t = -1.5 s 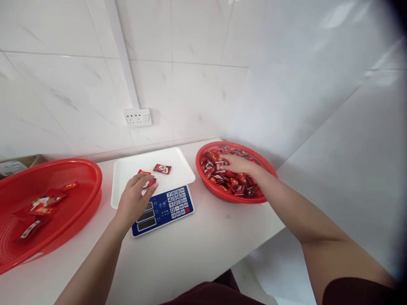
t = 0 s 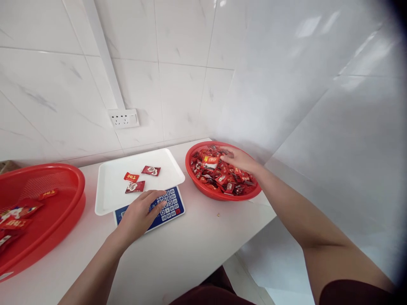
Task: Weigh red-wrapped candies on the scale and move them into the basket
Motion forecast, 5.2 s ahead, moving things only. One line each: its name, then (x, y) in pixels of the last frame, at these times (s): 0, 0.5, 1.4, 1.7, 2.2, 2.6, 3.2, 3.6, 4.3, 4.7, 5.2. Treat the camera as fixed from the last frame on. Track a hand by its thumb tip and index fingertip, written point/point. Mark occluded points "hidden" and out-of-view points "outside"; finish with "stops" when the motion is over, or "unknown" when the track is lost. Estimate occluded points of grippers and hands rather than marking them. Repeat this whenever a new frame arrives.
small dark red candy: hidden hidden hidden (156, 174) (146, 181) stops
orange-red candy with yellow print: hidden hidden hidden hidden hidden hidden hidden hidden (167, 182) (181, 231) (161, 254)
small red candy: hidden hidden hidden hidden hidden hidden hidden hidden (162, 168) (178, 210) (169, 235)
left hand: (164, 202)/(165, 196) (160, 204)/(162, 197) (170, 209)/(174, 202) (153, 221)/(157, 212) (145, 230)/(149, 221) (156, 228)/(157, 220) (154, 228)/(155, 222) (156, 225)/(158, 219) (137, 247)/(143, 237) (161, 255)/(161, 237) (166, 250)/(164, 250)
right hand: (222, 157)/(218, 147) (232, 177)/(229, 169) (183, 165)/(186, 167) (144, 173)/(153, 172) (201, 159)/(203, 161) (224, 190)/(214, 179) (223, 163)/(223, 160) (220, 163)/(219, 162) (154, 172)/(155, 168) (167, 211)/(168, 208) (161, 238)/(160, 234)

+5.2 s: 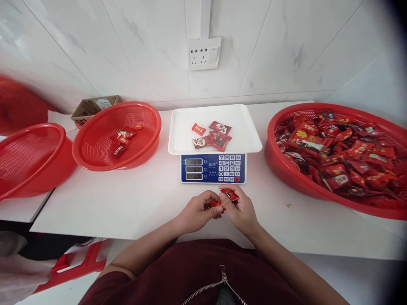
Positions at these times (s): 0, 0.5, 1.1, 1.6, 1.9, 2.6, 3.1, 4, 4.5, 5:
orange-red candy with yellow print: (214, 204) (205, 132) (207, 123) stops
small red candy: (230, 195) (238, 187) (268, 167) (313, 163) hidden hidden hidden hidden hidden hidden
left hand: (225, 207)/(220, 205) (210, 133)/(208, 124) (195, 181)/(195, 175) (210, 186)/(211, 178) (209, 188)/(210, 181) (209, 188)/(209, 182) (216, 189)/(217, 183) (210, 189)/(212, 181) stops
right hand: (221, 194)/(218, 189) (231, 187)/(226, 182) (263, 168)/(253, 156) (311, 171)/(299, 153) (295, 164)/(288, 147) (360, 133)/(363, 119) (345, 190)/(325, 162) (391, 132)/(382, 118) (325, 168)/(321, 147) (357, 171)/(337, 162)

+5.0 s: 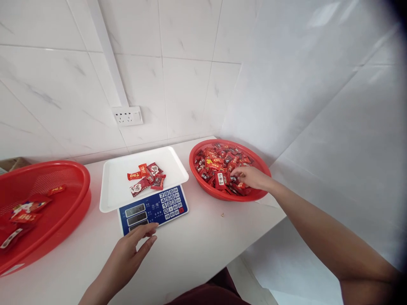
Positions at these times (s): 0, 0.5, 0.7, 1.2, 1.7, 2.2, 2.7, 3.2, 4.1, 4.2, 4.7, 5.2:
small dark red candy: hidden hidden hidden (236, 162) (165, 174) (137, 180) stops
orange-red candy with yellow print: hidden hidden hidden (243, 176) (171, 186) (169, 187) (172, 247) (168, 246) (168, 249) (170, 251) (177, 275) (179, 302)
left hand: (154, 236)/(158, 226) (155, 236)/(158, 227) (154, 236)/(158, 226) (153, 237)/(159, 227) (147, 248)/(153, 237) (141, 254)/(147, 241) (173, 257)/(173, 241) (169, 251)/(168, 246) (171, 249)/(164, 260) (173, 252)/(164, 264) (184, 270)/(176, 286) (191, 302)/outside
right hand: (239, 179)/(230, 176) (235, 186)/(229, 178) (238, 177)/(231, 172) (237, 167)/(232, 162) (167, 178)/(159, 171) (165, 181)/(159, 173) (171, 234)/(165, 226) (183, 192)/(185, 166) (169, 250)/(172, 260) (169, 254)/(173, 263) (181, 277)/(191, 291) outside

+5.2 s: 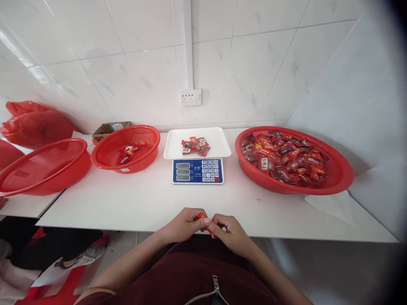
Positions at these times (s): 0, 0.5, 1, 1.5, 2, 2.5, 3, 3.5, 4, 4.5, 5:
red and white candy: (187, 151) (187, 151) (187, 151) (187, 151) (187, 151) (187, 151) (187, 151) (187, 151) (189, 149) (167, 134) (148, 152)
orange-red candy with yellow print: (203, 219) (197, 206) (189, 177) (199, 171) (205, 169) (200, 168) (197, 175) stops
red plastic basket: (46, 167) (46, 167) (46, 167) (46, 167) (46, 167) (46, 167) (100, 164) (131, 141) (142, 124) stops
left hand: (212, 220)/(206, 231) (207, 211)/(201, 221) (199, 186)/(195, 197) (207, 151)/(207, 136) (203, 141)/(204, 135) (203, 176)/(206, 179) (127, 158)/(122, 164) (155, 153)/(153, 157) (195, 152)/(196, 141) (168, 133)/(170, 130) (188, 146)/(198, 139)
right hand: (208, 222)/(213, 237) (201, 218)/(204, 229) (194, 193)/(199, 205) (199, 182)/(201, 194) (202, 181)/(204, 193) (199, 181)/(198, 192) (197, 185)/(193, 193) (197, 186)/(196, 195) stops

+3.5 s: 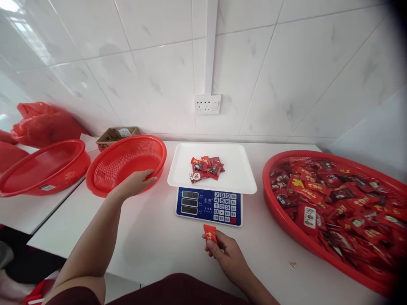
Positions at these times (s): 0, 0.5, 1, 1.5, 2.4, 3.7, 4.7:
red and white candy: (196, 177) (199, 173) (173, 153) (149, 174) hidden hidden hidden
red candy with dark print: (215, 171) (215, 171) (215, 171) (215, 171) (215, 171) (182, 145) hidden
orange-red candy with yellow print: (210, 233) (207, 235) (209, 232) (207, 234) (207, 236) (207, 235) (205, 159)
left hand: (156, 177)/(155, 179) (206, 180)/(209, 163) (174, 154)/(177, 148) (199, 170)/(212, 161) (189, 165)/(188, 154) (183, 147)/(184, 142) (205, 192)/(207, 177)
right hand: (206, 238)/(204, 245) (204, 239)/(203, 248) (206, 237)/(203, 243) (204, 240)/(203, 249) (205, 241)/(208, 254) (206, 242)/(211, 254) (258, 185)/(258, 169)

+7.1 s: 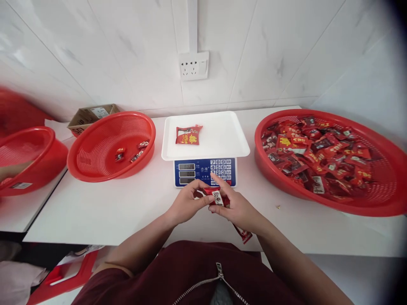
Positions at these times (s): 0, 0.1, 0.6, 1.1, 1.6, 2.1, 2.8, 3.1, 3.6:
red candy with white rectangular label: (216, 197) (213, 199) (209, 144) (204, 141) (204, 141) (204, 141) (203, 141) (202, 142) hidden
long red candy with white label: (243, 232) (244, 232) (237, 180) (218, 193) (213, 199) (199, 177) (181, 147) stops
left hand: (214, 196)/(208, 193) (212, 199)/(205, 197) (198, 181)/(197, 175) (226, 203)/(224, 204) (212, 202)/(214, 196) (189, 153)/(191, 144) (208, 223)/(219, 216) (206, 220)/(216, 214) (203, 220)/(213, 213)
right hand: (210, 206)/(209, 173) (214, 205)/(211, 176) (218, 150)/(217, 142) (216, 175)/(211, 169) (222, 201)/(217, 200) (230, 189)/(226, 176) (200, 146)/(199, 125) (191, 146)/(190, 128) (184, 146)/(181, 139)

